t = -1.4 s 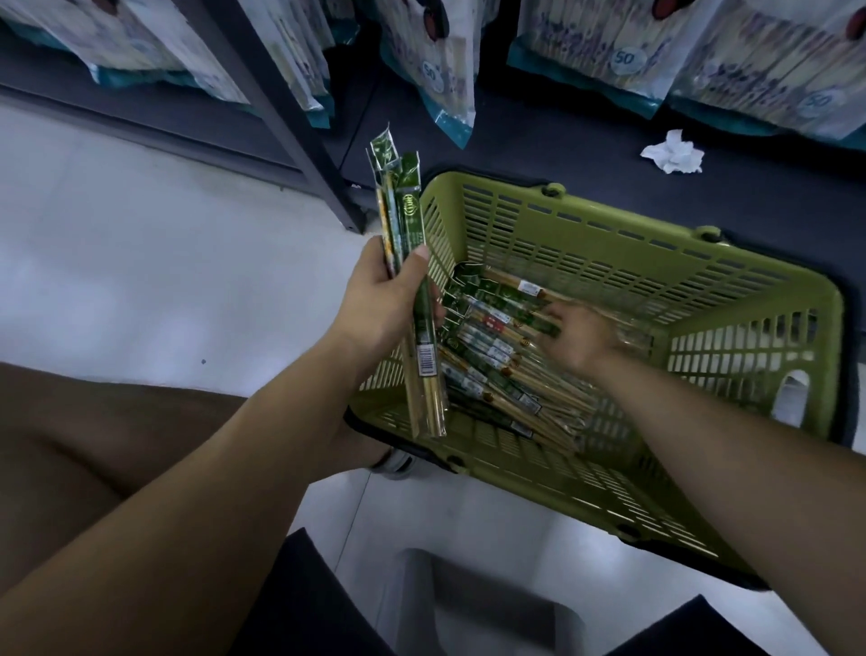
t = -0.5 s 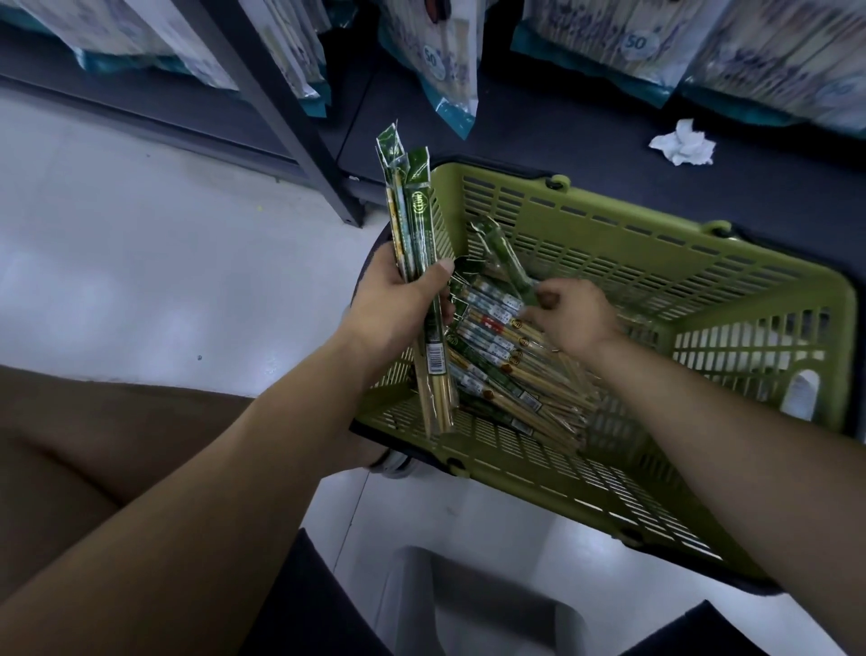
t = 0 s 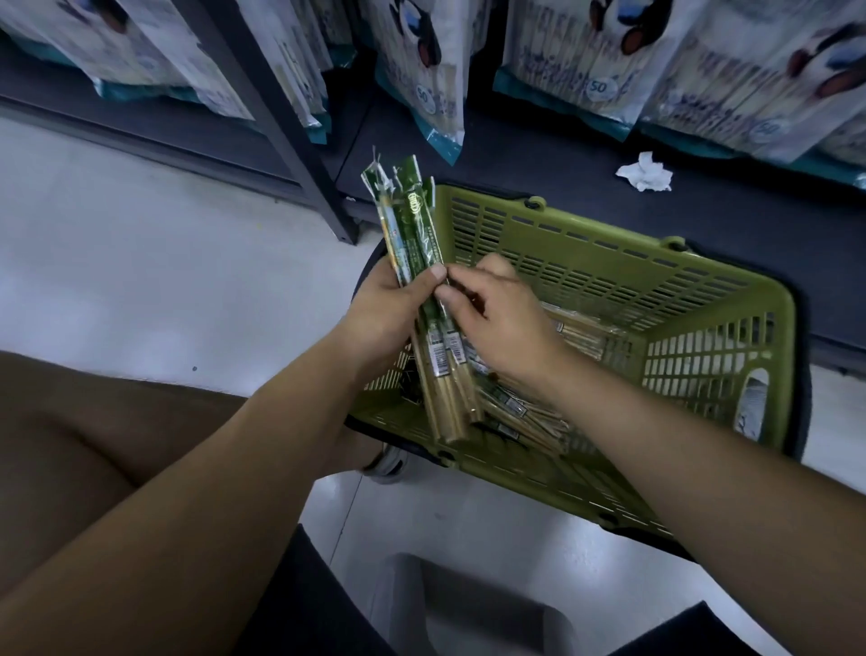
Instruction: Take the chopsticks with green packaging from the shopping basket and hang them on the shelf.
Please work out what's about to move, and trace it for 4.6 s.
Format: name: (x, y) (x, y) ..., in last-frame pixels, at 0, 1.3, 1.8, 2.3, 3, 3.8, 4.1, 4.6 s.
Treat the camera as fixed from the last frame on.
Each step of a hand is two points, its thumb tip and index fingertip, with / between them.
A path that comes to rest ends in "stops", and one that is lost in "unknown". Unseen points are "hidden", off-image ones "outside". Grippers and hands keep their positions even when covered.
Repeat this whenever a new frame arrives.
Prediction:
bundle of green chopstick packs: (425, 300) (415, 287) (414, 286) (422, 287) (402, 295) (393, 296) (397, 292) (452, 293)
green chopstick pack with red label: hidden hidden hidden hidden hidden hidden (500, 367) (523, 261)
left hand: (437, 268)/(444, 260) (432, 265)/(426, 256) (432, 265)/(433, 268) (442, 263)/(450, 253) (428, 258)/(420, 258) (418, 256)/(412, 260) (421, 253)/(414, 254) (478, 247)/(489, 241)
right hand: (443, 289)/(436, 273) (527, 338)/(530, 327) (494, 313)/(493, 314) (439, 284)/(434, 266) (484, 421)/(494, 407) (490, 417)/(496, 411) (508, 382)/(509, 385) (526, 293)/(529, 287)

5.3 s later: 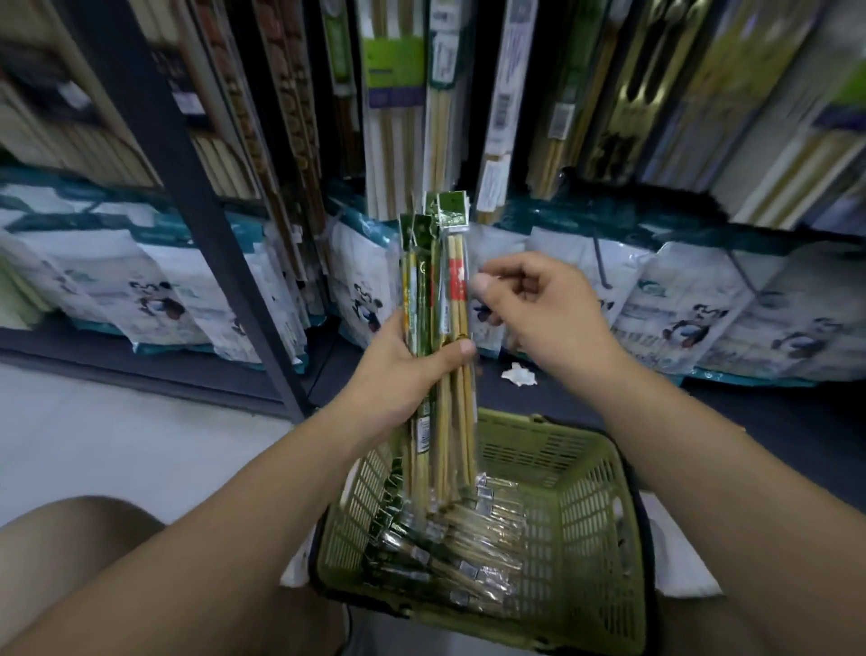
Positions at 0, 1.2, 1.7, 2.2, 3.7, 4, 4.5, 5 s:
bundle of green chopstick packs: (424, 358) (478, 148) (485, 153) (486, 140) (462, 145) (463, 147) (469, 133) (466, 137)
green chopstick pack with red label: (460, 338) (617, 19) (614, 36) outside hidden hidden hidden hidden
green chopstick pack with blue pattern: hidden (519, 98) (528, 99) (533, 72) outside outside outside hidden
green chopstick pack with blue pattern: hidden hidden hidden hidden (488, 150) (491, 148) (504, 125) (581, 62)
left hand: (472, 343)/(450, 314) (531, 121)/(499, 107) (539, 123)/(511, 114) (545, 116)/(521, 79) (519, 116)/(494, 110) (523, 118)/(493, 104) (546, 95)/(510, 66) (509, 83)/(501, 105)
right hand: (474, 277)/(477, 277) outside outside outside outside outside outside outside

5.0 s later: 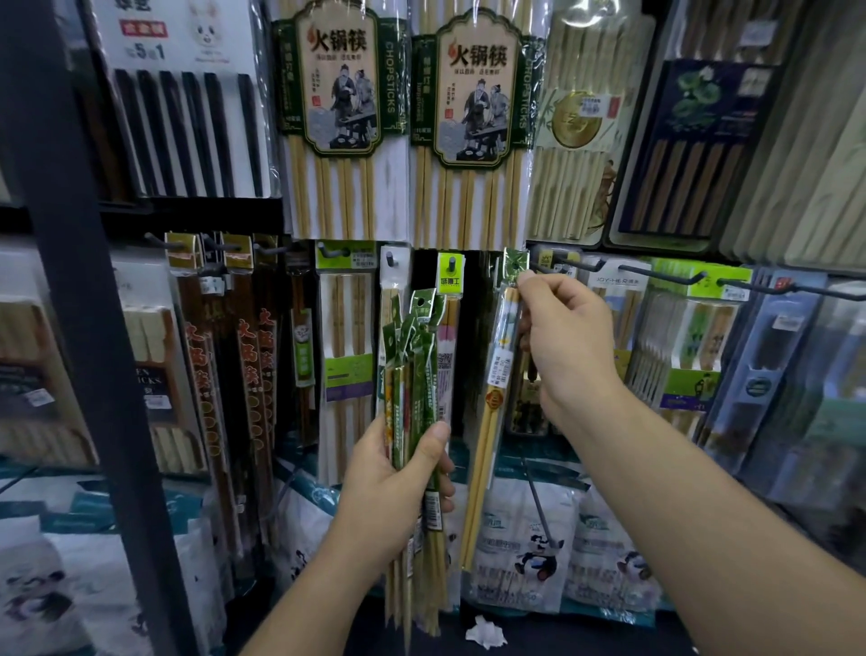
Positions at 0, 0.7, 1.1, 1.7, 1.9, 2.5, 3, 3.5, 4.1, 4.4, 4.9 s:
bundle of green chopstick packs: (413, 463) (414, 463) (416, 467) (396, 461) (404, 461) (405, 465) (417, 472) (398, 471) (400, 474) (408, 483) (412, 487)
green chopstick pack with blue pattern: (492, 406) (503, 385) (489, 392) hidden hidden hidden hidden hidden hidden hidden hidden
green chopstick pack with barcode: (430, 463) (430, 463) (439, 460) (492, 415) (497, 409) (502, 380) (486, 394) hidden hidden hidden hidden
green chopstick pack with barcode: hidden hidden hidden hidden hidden (426, 458) (441, 462) (501, 399) (494, 398) (489, 377) (489, 377)
left hand: (443, 426)/(438, 433) (446, 432)/(442, 434) (445, 438)/(439, 435) (418, 420)/(416, 423) (432, 427)/(428, 429) (445, 435)/(432, 426) (462, 438)/(447, 429) (431, 428)/(424, 431) (455, 430)/(431, 430) (429, 415)/(432, 431) (438, 423)/(442, 426)
right hand: (524, 274)/(517, 301) (520, 278)/(509, 306) (471, 316)/(460, 339) (518, 280)/(503, 310) (525, 274)/(514, 303) (516, 283)/(519, 311) (458, 330)/(450, 338) (524, 276)/(518, 308) (522, 280)/(519, 321) (521, 300)/(517, 319) (436, 354)/(430, 372)

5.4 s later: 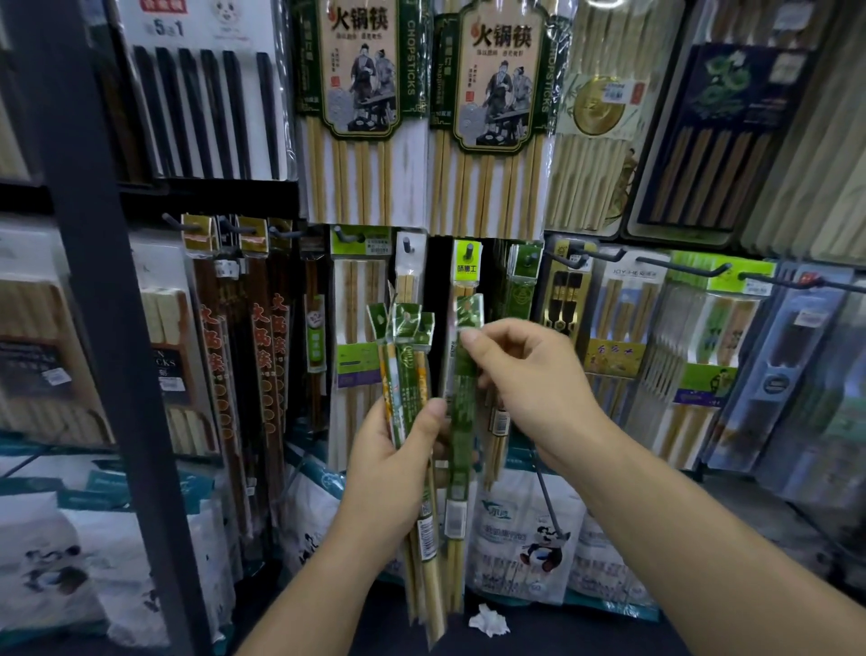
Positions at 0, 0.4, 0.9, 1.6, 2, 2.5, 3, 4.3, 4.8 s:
green chopstick pack with barcode: (461, 453) (518, 392) (520, 377) (503, 374) hidden hidden hidden hidden hidden
green chopstick pack with orange pattern: hidden (430, 459) (428, 458) (459, 405) (503, 383) (512, 367) (506, 358) hidden hidden
green chopstick pack with barcode: hidden hidden hidden (416, 465) (419, 461) (426, 464) (436, 467) (517, 382) (501, 372)
left hand: (439, 404)/(442, 403) (442, 408)/(445, 422) (434, 405)/(442, 403) (434, 402)/(447, 395) (445, 407)/(449, 404) (434, 401)/(441, 411) (446, 403)/(450, 400) (433, 400)/(442, 415) (445, 397)/(455, 415)
right hand: (465, 330)/(462, 349) (541, 265)/(527, 285) (530, 271)/(532, 317) (499, 304)/(485, 324) (542, 263)/(537, 302) (540, 272)/(535, 302) (450, 338)/(451, 354) (531, 271)/(522, 301) (469, 308)/(458, 328)

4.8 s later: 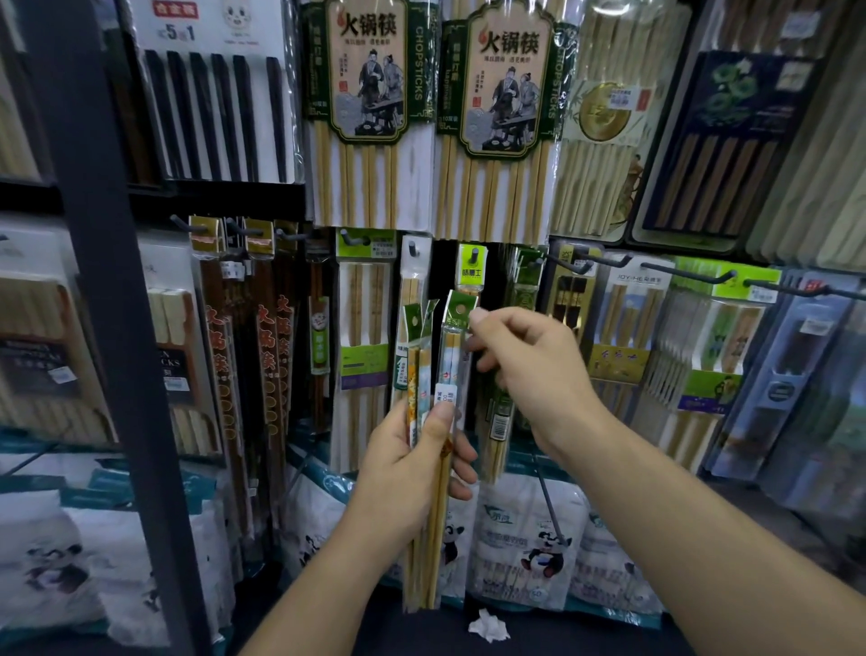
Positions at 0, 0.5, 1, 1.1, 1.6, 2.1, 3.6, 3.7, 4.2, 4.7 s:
bundle of green chopstick packs: (417, 457) (411, 455) (410, 461) (409, 461) (433, 466) hidden hidden hidden hidden hidden
green chopstick pack with blue pattern: (441, 446) (502, 380) (513, 379) (510, 372) (507, 370) hidden hidden hidden hidden hidden
green chopstick pack with blue pattern: hidden hidden hidden hidden (444, 462) (511, 380) hidden hidden hidden hidden
green chopstick pack with orange pattern: hidden hidden hidden hidden (428, 462) (422, 445) (486, 406) (496, 393) (502, 390) (503, 373)
left hand: (449, 400)/(459, 419) (438, 404)/(457, 412) (449, 407)/(453, 420) (451, 405)/(443, 420) (453, 408)/(467, 428) (437, 408)/(464, 407) (514, 366)/(540, 352) (521, 354)/(544, 351) (524, 356)/(539, 362) (516, 352)/(511, 353)
right hand: (474, 312)/(462, 332) (546, 269)/(531, 295) (545, 273)/(533, 298) (542, 273)/(531, 299) (475, 320)/(467, 341) (548, 271)/(529, 302) (536, 283)/(528, 305) (549, 267)/(534, 291) (544, 271)/(534, 305) (541, 275)/(535, 295)

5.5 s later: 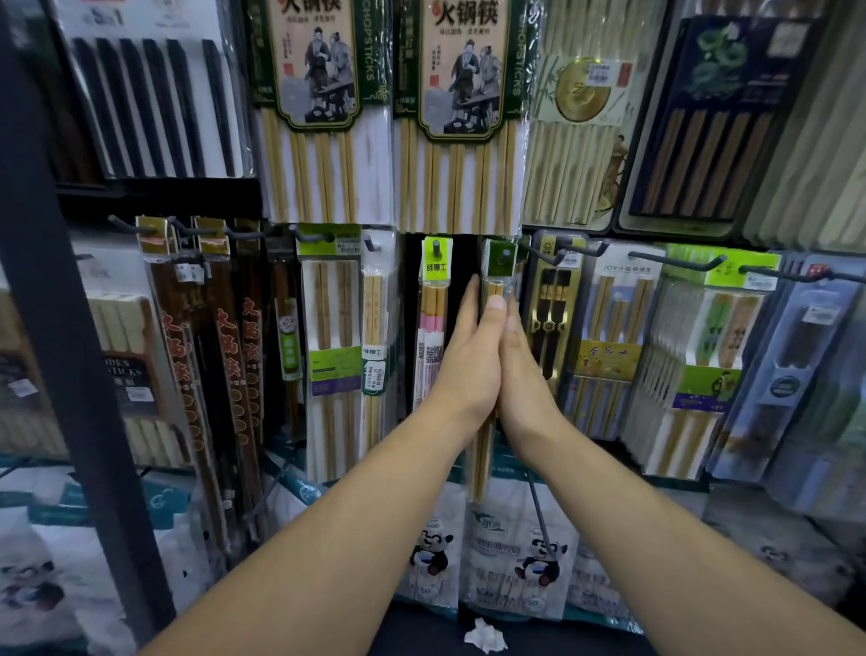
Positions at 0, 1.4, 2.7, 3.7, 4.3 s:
green chopstick pack with orange pattern: (489, 368) (486, 409) hidden hidden hidden
left hand: (494, 296)/(479, 272) outside outside outside outside
right hand: (506, 312)/(503, 286) outside outside outside outside

